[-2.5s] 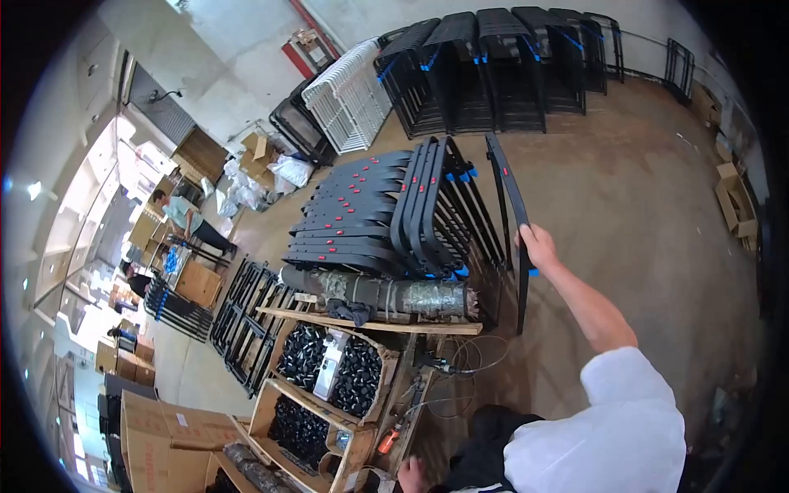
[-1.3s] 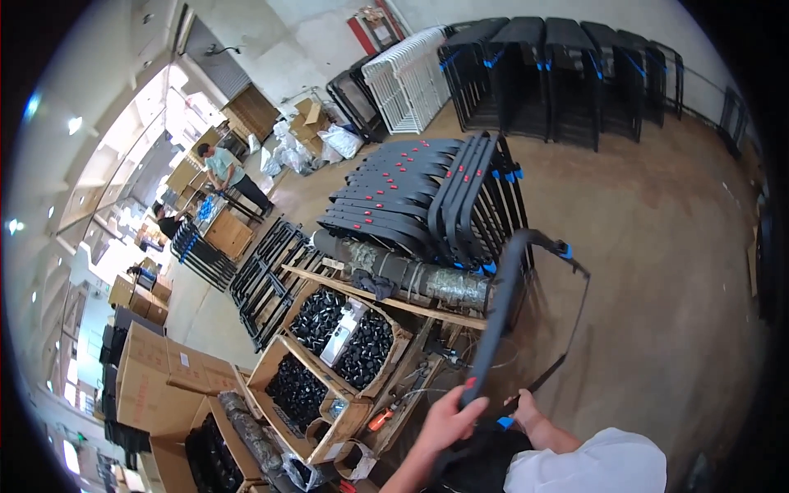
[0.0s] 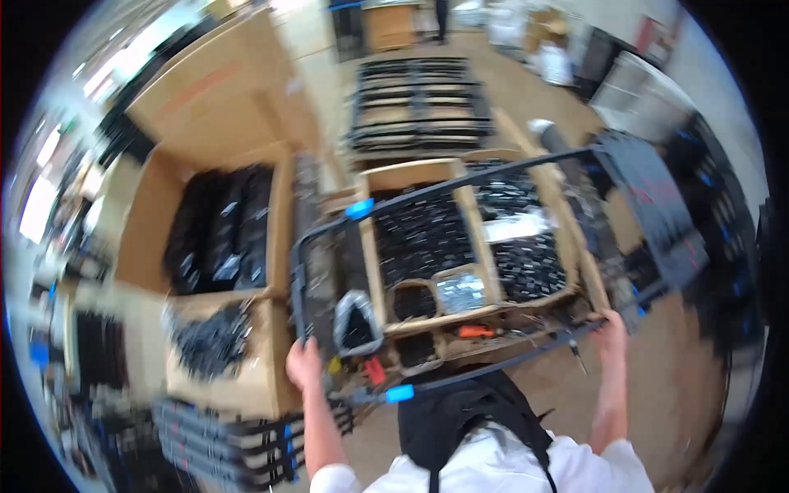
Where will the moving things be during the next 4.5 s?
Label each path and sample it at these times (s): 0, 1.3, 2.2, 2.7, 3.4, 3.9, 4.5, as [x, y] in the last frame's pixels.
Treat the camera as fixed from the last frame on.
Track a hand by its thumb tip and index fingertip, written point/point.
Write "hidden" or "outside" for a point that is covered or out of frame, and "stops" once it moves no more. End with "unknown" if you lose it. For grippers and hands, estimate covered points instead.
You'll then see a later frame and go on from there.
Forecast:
black pneumatic drill: [568, 338] [561, 320] [659, 298] [657, 298] [651, 299] [655, 301] [635, 221]
left hand: [314, 339]/[311, 343] [497, 307]/[495, 303] [664, 285]/[661, 290] [660, 287]/[658, 292] [655, 289]/[651, 295] [664, 291]/[655, 298] [640, 206]/[637, 215]
right hand: [607, 313]/[601, 315] [560, 335]/[564, 327] [648, 303]/[648, 311] [646, 304]/[646, 309] [639, 311]/[638, 322] [645, 316]/[643, 320] [628, 230]/[627, 236]

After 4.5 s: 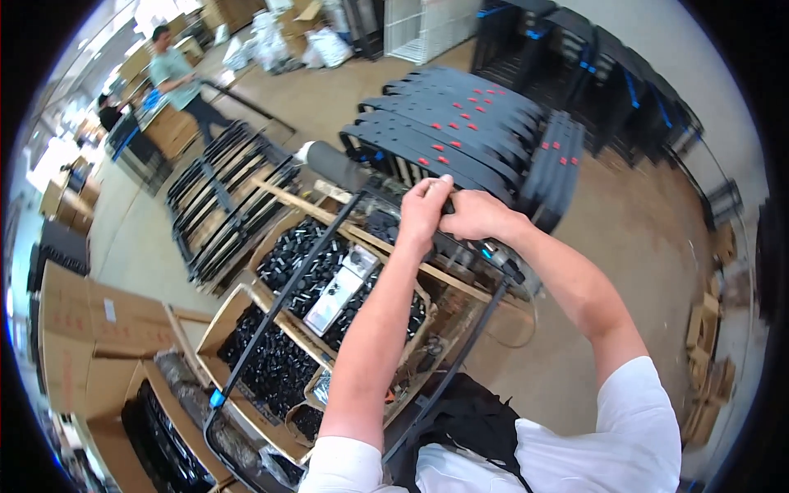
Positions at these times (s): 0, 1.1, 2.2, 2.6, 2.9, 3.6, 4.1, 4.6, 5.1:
black pneumatic drill: [449, 207] [352, 160] [345, 153] [253, 277] [241, 301] [249, 296] [249, 295] [263, 301] [415, 411]
left hand: [448, 177]/[453, 188] [343, 139]/[354, 147] [331, 136]/[341, 144] [235, 258]/[247, 260] [223, 282]/[235, 283] [233, 281]/[246, 283] [231, 280]/[245, 280] [247, 286]/[260, 287] [408, 400]/[413, 394]
right hand: [448, 223]/[458, 220] [359, 172]/[369, 175] [350, 173]/[360, 170] [264, 290]/[280, 288] [250, 313]/[265, 309] [262, 312]/[276, 308] [266, 310]/[270, 306] [278, 324]/[290, 311] [426, 424]/[446, 409]

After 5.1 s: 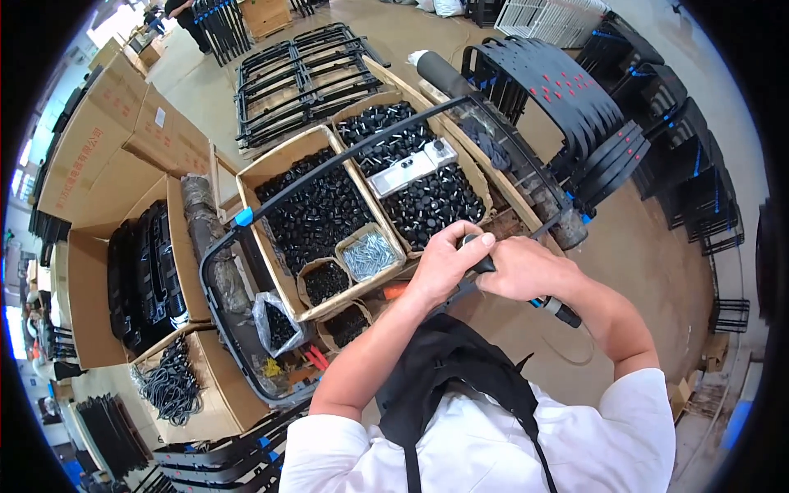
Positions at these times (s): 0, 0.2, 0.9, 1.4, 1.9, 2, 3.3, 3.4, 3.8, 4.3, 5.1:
black pneumatic drill: [482, 260] [484, 286] [471, 299] [469, 304] [473, 299] [473, 298] [287, 276] [285, 275] [286, 274] [283, 269] [278, 264]
left hand: [489, 237]/[487, 242] [487, 266]/[483, 269] [471, 279]/[468, 277] [468, 286]/[465, 283] [472, 283]/[470, 279] [474, 282]/[472, 278] [277, 258]/[285, 272] [275, 258]/[283, 272] [275, 257]/[284, 271] [273, 252]/[274, 267] [270, 247]/[269, 263]
right hand: [489, 277]/[506, 274] [492, 306]/[505, 296] [485, 315]/[490, 300] [479, 320]/[477, 299] [485, 317]/[489, 305] [485, 317]/[489, 302] [303, 291]/[287, 263] [301, 290]/[286, 263] [299, 291]/[286, 261] [294, 288]/[281, 253] [292, 282]/[282, 262]

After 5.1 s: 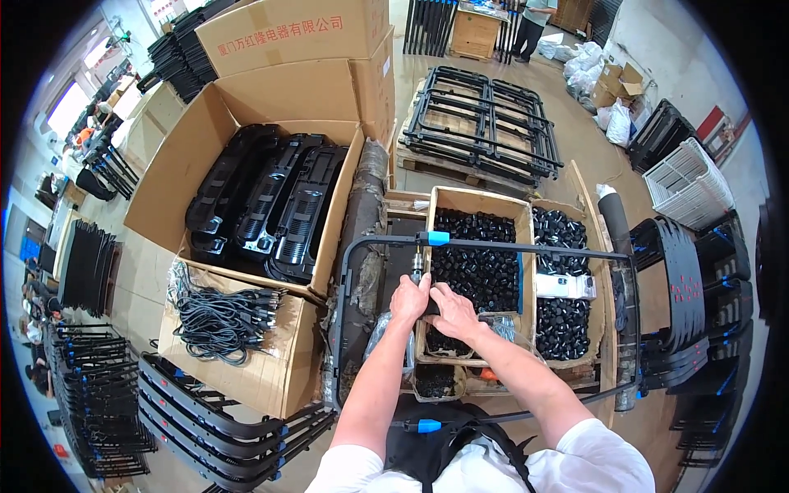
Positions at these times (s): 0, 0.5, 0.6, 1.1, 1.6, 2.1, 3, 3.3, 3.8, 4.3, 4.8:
black pneumatic drill: [424, 293] [424, 299] [424, 298] [422, 309] [437, 306] [438, 304] [443, 297] [452, 297] [449, 303] [448, 307] [454, 328]
left hand: [428, 274]/[408, 283] [428, 279]/[409, 287] [428, 280]/[408, 288] [428, 292]/[408, 300] [443, 290]/[419, 298] [444, 287]/[421, 296] [447, 279]/[422, 287] [455, 276]/[434, 285] [454, 279]/[436, 286] [454, 283]/[435, 289] [462, 308]/[435, 310]
right hand: [429, 319]/[432, 297] [429, 324]/[432, 301] [429, 325]/[432, 302] [431, 334]/[434, 311] [444, 330]/[449, 299] [447, 328]/[452, 294] [446, 318]/[454, 280] [453, 316]/[452, 290] [453, 319]/[450, 292] [451, 323]/[450, 296] [459, 352]/[461, 325]

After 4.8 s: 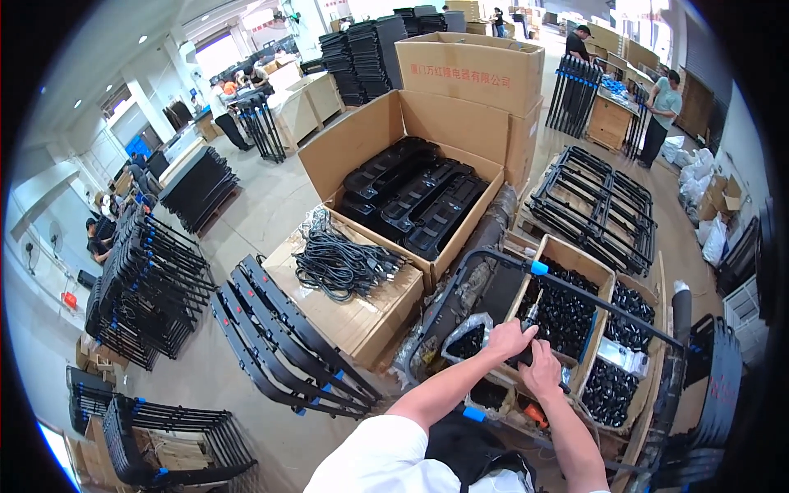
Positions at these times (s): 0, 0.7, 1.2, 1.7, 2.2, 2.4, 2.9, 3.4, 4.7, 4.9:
black pneumatic drill: [525, 345] [443, 455] [439, 454] [439, 451] [439, 449] [440, 447] [442, 442] [436, 446] [447, 453] [449, 451]
left hand: [537, 329]/[514, 328] [453, 440]/[445, 443] [447, 440]/[437, 445] [446, 438]/[435, 443] [446, 434]/[436, 437] [448, 432]/[436, 434] [451, 428]/[439, 428] [447, 431]/[436, 435] [456, 440]/[446, 442] [458, 437]/[448, 438]
right hand: [521, 367]/[532, 342] [446, 474]/[454, 450] [435, 475]/[450, 447] [431, 472]/[450, 445] [432, 471]/[452, 444] [433, 469]/[453, 441] [436, 466]/[449, 444] [431, 468]/[442, 452] [441, 475]/[462, 452] [444, 474]/[464, 450]

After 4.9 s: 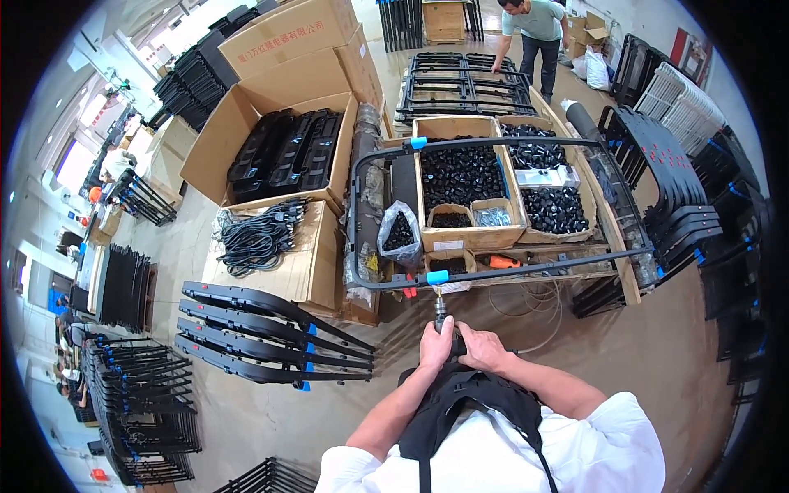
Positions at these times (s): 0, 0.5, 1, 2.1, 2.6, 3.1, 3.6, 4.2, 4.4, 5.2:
black pneumatic drill: [450, 335] [450, 331] [450, 337] [577, 297] [580, 269] [594, 269] stops
black threaded knob: hidden hidden hidden hidden hidden hidden [546, 179] [588, 139] stops
black threaded knob: hidden hidden hidden hidden hidden hidden hidden [566, 222] [581, 222] [648, 257]
left hand: [448, 319]/[442, 328] [449, 313]/[441, 323] [450, 320]/[445, 329] [515, 294]/[514, 296] [529, 238]/[530, 232] [527, 234]/[527, 227] [547, 178]/[548, 178] [590, 138]/[587, 133] stops
right hand: [461, 358]/[461, 325] [463, 353]/[457, 324] [463, 356]/[458, 338] [571, 313]/[583, 301] [572, 279]/[583, 269] [590, 295]/[590, 296] [521, 238]/[519, 240] [568, 225]/[563, 221] [587, 228]/[580, 222] [644, 260]/[647, 254]

